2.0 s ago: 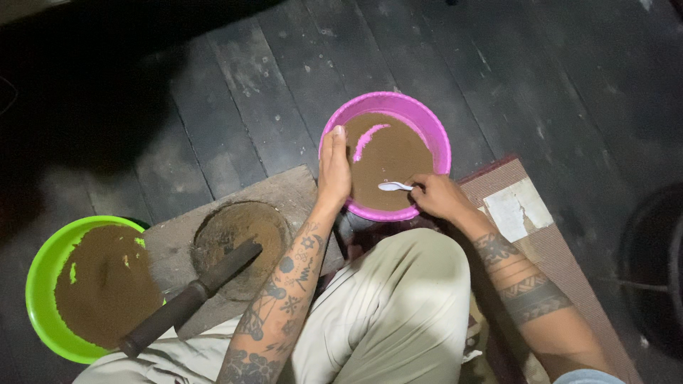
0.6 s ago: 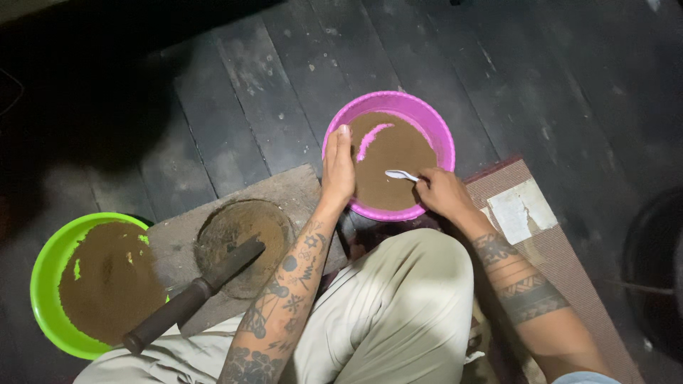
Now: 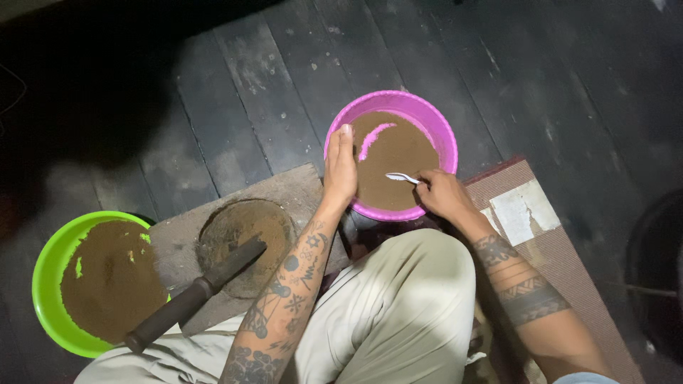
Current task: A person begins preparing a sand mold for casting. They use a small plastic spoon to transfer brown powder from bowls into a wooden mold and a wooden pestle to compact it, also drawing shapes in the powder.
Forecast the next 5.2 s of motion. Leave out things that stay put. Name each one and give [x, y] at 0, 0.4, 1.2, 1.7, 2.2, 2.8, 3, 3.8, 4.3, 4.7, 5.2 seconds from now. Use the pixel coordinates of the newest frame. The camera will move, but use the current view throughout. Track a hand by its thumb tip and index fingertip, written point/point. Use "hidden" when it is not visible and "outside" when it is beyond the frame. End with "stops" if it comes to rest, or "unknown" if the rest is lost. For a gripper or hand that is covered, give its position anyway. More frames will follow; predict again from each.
small white plastic spoon: [407, 178] [409, 180] [404, 193] [385, 156] [404, 151] [375, 175] [302, 203] [93, 260] [121, 245] [132, 272] [98, 267]
left hand: [346, 128]/[353, 129] [346, 128]/[354, 129] [336, 138]/[337, 126] [327, 148]/[329, 135] [326, 149]/[329, 136] [285, 201]/[275, 179] [214, 236]/[203, 213] outside/[10, 311] [30, 312]/[53, 285] [35, 308]/[64, 278] outside/[27, 281]
right hand: [421, 185]/[416, 180] [420, 188]/[415, 183] [415, 197]/[409, 194] [391, 164]/[399, 170] [411, 160]/[416, 155] [395, 197]/[388, 181] [326, 222]/[316, 203] [102, 252]/[110, 248] [124, 239]/[128, 234] [128, 270]/[135, 266] [98, 259]/[108, 259]

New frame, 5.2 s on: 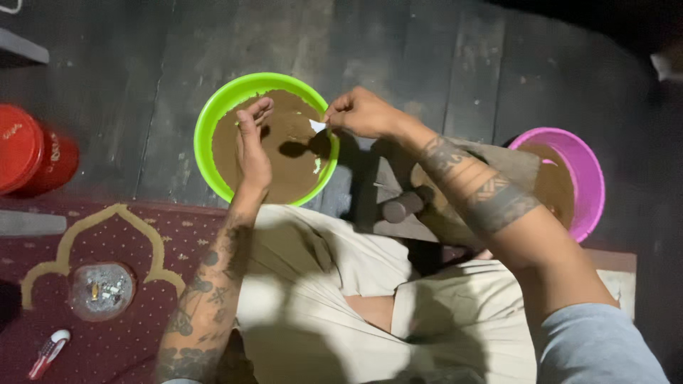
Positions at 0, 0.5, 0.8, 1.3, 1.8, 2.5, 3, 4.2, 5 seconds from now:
small white plastic spoon: [318, 126] [470, 147] [501, 187] [483, 192] [464, 123] [319, 153] [293, 162] [469, 165] [468, 203]
left hand: [239, 117]/[268, 100] [385, 114]/[418, 88] [528, 185]/[531, 147] [507, 191]/[493, 166] [422, 168]/[450, 110] [251, 134]/[275, 131] [237, 131]/[263, 124] [401, 108]/[426, 109] [496, 189]/[489, 176]
right hand: [328, 120]/[325, 125] [491, 148]/[480, 151] [518, 196]/[510, 197] [499, 210]/[492, 197] [486, 136]/[475, 132] [341, 146]/[340, 139] [295, 160]/[301, 159] [484, 164]/[487, 178] [481, 206]/[479, 210]

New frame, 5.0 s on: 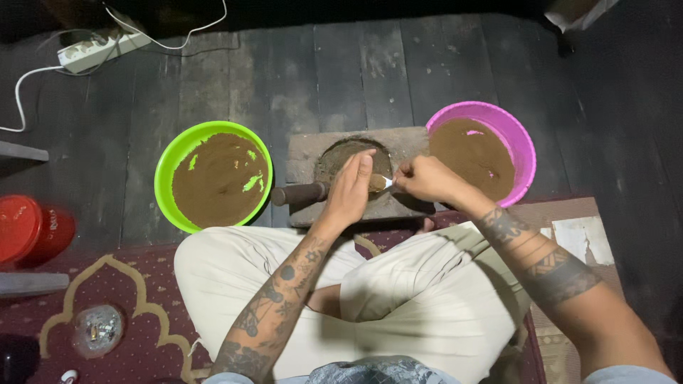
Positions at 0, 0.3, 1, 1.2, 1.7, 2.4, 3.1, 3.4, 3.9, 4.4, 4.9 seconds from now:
small white plastic spoon: [385, 182] [379, 189] [323, 120] [264, 124] [247, 153] [236, 186] [248, 157] [335, 146] [374, 190] [383, 191] [383, 191]
dark wooden pestle: [309, 193] [309, 193] [309, 193] [309, 193] [309, 193] [309, 193] [309, 193] [309, 193] [309, 193] [324, 190] [315, 187]
left hand: [364, 157]/[376, 150] [357, 161]/[370, 154] [241, 169]/[291, 154] [180, 157]/[224, 143] [166, 173]/[190, 169] [167, 165]/[198, 164] [166, 164]/[203, 151] [218, 145]/[259, 132] [295, 170]/[288, 165] [281, 169]/[283, 176] [295, 176]/[286, 168]
right hand: [395, 181]/[400, 187] [392, 192]/[390, 187] [338, 121]/[340, 127] [278, 124]/[281, 127] [258, 153]/[258, 150] [240, 186]/[248, 187] [249, 147]/[263, 156] [337, 138]/[351, 150] [392, 188]/[397, 190] [389, 309]/[385, 325] [342, 200]/[354, 193]

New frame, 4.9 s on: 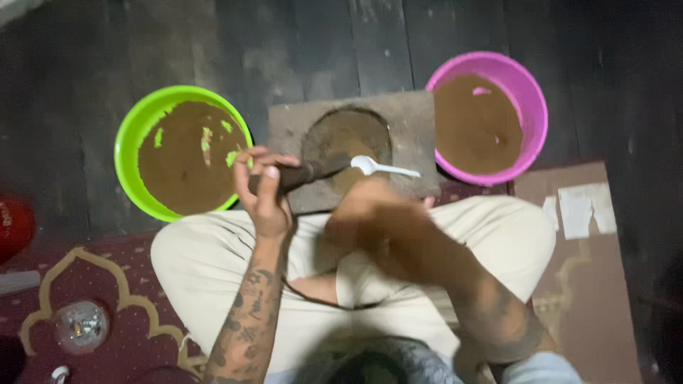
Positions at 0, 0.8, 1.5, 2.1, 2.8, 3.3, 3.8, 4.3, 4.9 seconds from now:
small white plastic spoon: [380, 167] [339, 168] [347, 160] [361, 142] [356, 139] [354, 137] [353, 143] [362, 135] [368, 133]
dark wooden pestle: [301, 173] [345, 209] [335, 198] [317, 200] [323, 205] [337, 208] [341, 216] [326, 205] [315, 196]
left hand: [275, 162]/[264, 151] [381, 209]/[371, 202] [369, 193]/[351, 196] [327, 183]/[323, 210] [351, 191]/[336, 220] [364, 195]/[346, 221] [377, 203]/[350, 230] [355, 191]/[337, 220] [335, 179]/[328, 209]
right hand: [335, 190]/[348, 181] [365, 176]/[356, 167] [357, 160]/[347, 154] [363, 144]/[359, 145] [361, 146]/[354, 143] [363, 143]/[358, 143] [360, 144]/[356, 143] [371, 137]/[367, 136] [371, 139]/[372, 142]

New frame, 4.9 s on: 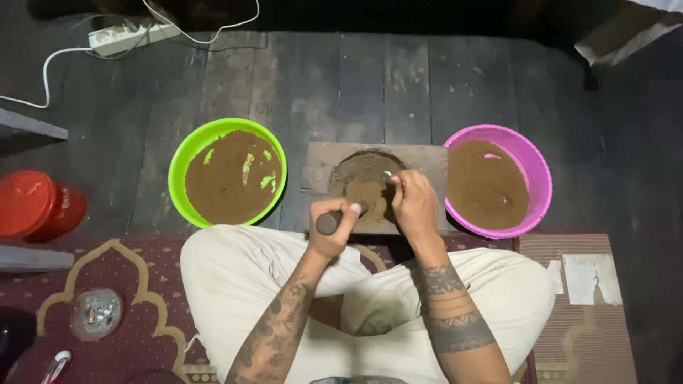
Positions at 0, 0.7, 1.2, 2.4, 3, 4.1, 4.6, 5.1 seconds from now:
small white plastic spoon: [390, 175] [379, 185] [373, 181] [379, 185] [379, 184] [379, 184] [378, 181] [377, 193]
dark wooden pestle: [338, 218] [342, 224] [358, 234] [346, 227] [350, 228] [348, 227] [368, 230] [342, 228]
left hand: [357, 205]/[348, 230] [365, 213]/[354, 234] [384, 223]/[367, 241] [373, 223]/[356, 239] [376, 218]/[358, 236] [367, 212]/[356, 236] [396, 226]/[375, 241] [375, 217]/[357, 238]
right hand: [392, 180]/[392, 184] [383, 189]/[380, 191] [382, 184]/[376, 187] [390, 180]/[388, 182] [386, 183]/[384, 185] [387, 182]/[381, 182] [390, 179]/[384, 181] [386, 180]/[382, 187]

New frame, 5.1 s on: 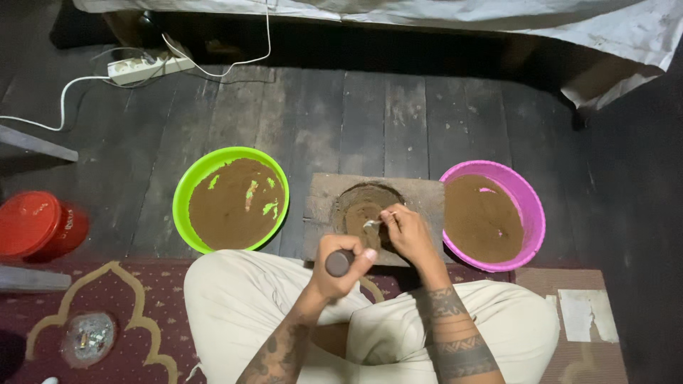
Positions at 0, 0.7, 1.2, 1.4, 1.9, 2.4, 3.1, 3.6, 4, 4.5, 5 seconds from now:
dark wooden pestle: [340, 258] [350, 256] [350, 260] [352, 256] [349, 262] [348, 259] [343, 260] [354, 262] [351, 258] [352, 266] [354, 259]
left hand: [373, 249]/[355, 269] [379, 248]/[361, 267] [379, 252]/[363, 271] [378, 248]/[361, 265] [377, 248]/[361, 269] [376, 247]/[360, 267] [374, 249]/[356, 270] [382, 250]/[363, 271] [377, 246]/[358, 266] [389, 257]/[363, 274] [381, 249]/[362, 268]

